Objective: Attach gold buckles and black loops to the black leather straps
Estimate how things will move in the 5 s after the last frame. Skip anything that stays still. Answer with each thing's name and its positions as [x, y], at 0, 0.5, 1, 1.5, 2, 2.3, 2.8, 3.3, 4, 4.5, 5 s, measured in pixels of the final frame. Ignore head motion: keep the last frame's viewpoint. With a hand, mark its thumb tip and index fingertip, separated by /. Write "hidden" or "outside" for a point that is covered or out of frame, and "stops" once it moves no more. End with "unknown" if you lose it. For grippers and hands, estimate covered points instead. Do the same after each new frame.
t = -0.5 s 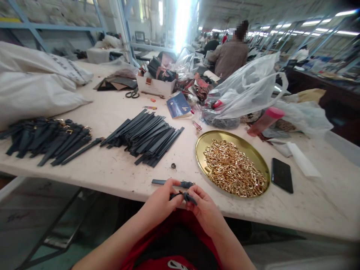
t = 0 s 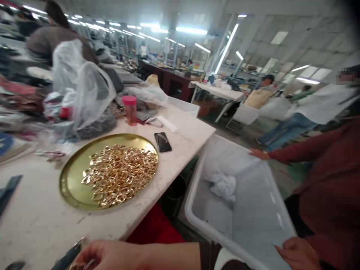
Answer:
black leather strap with gold buckle: [66, 259] [66, 259] [66, 259] [66, 259] [66, 259] [66, 259] [66, 259] outside hidden hidden hidden
left hand: [111, 236]/[111, 226] outside/[104, 260] outside unknown
right hand: outside outside/[94, 264] outside unknown

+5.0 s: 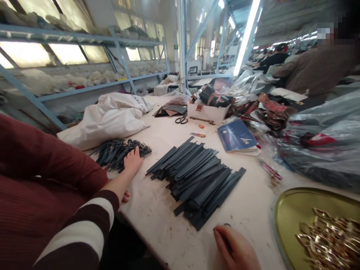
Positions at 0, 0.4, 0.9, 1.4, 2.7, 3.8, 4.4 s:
plain black leather strap: hidden hidden hidden [223, 212] [229, 243] outside outside
small black loop: [227, 226] hidden hidden hidden [253, 251] [261, 247] [261, 247]
left hand: [143, 155]/[136, 146] [160, 168]/[160, 157] [232, 206]/[230, 205] [219, 199]/[215, 195] [239, 244]/[241, 234] outside outside
right hand: [216, 235]/[212, 234] [228, 236]/[223, 230] [251, 267]/[241, 259] [252, 267]/[244, 257] [261, 265]/[253, 251] [274, 269]/[264, 247] outside/[265, 250]

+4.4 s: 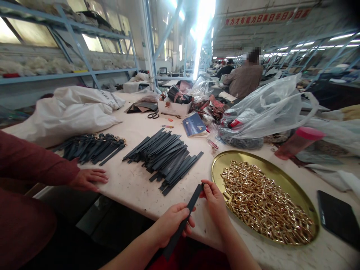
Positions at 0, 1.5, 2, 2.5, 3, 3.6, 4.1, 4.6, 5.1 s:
plain black leather strap: [184, 219] [202, 206] [182, 212] [195, 201] [195, 203] [196, 213] [200, 215] [199, 227] [203, 222]
gold buckle: hidden hidden hidden [203, 209] [205, 209] [200, 211] [195, 216] [195, 224] [197, 222]
left hand: [191, 209]/[195, 211] [200, 207]/[204, 205] [191, 198]/[192, 205] [203, 206]/[201, 211] [203, 209]/[200, 215] [199, 218]/[198, 229] [202, 221]/[198, 229] [200, 233]/[195, 235] [199, 225]/[198, 237]
right hand: [205, 185]/[202, 182] [204, 206]/[210, 190] [227, 191]/[227, 194] [204, 209]/[200, 203] [203, 215]/[202, 203] [205, 211]/[204, 208] [202, 217]/[200, 220] [201, 228]/[202, 229] [204, 221]/[203, 228]

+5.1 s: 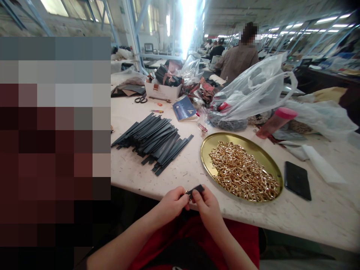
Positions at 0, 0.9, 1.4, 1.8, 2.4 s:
plain black leather strap: [193, 193] [182, 171] stops
left hand: [189, 195]/[188, 204] [188, 173]/[185, 179] [184, 171]/[182, 176] stops
right hand: [193, 192]/[193, 197] [218, 165]/[217, 168] [214, 154]/[216, 157] [222, 158]/[220, 160] [210, 157]/[208, 155]

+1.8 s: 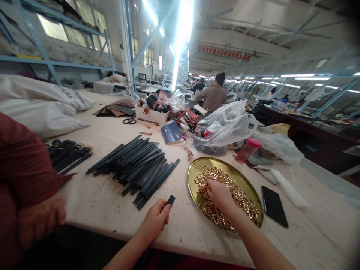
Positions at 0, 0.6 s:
right hand: [209, 186]/[207, 188] [197, 185]/[195, 182]

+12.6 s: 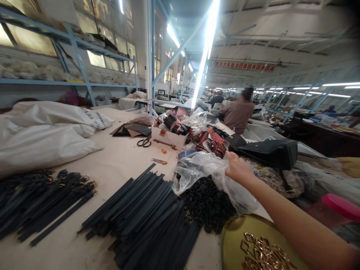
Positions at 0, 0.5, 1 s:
right hand: [223, 169]/[224, 154] [201, 169]/[196, 168] [226, 187]/[214, 178]

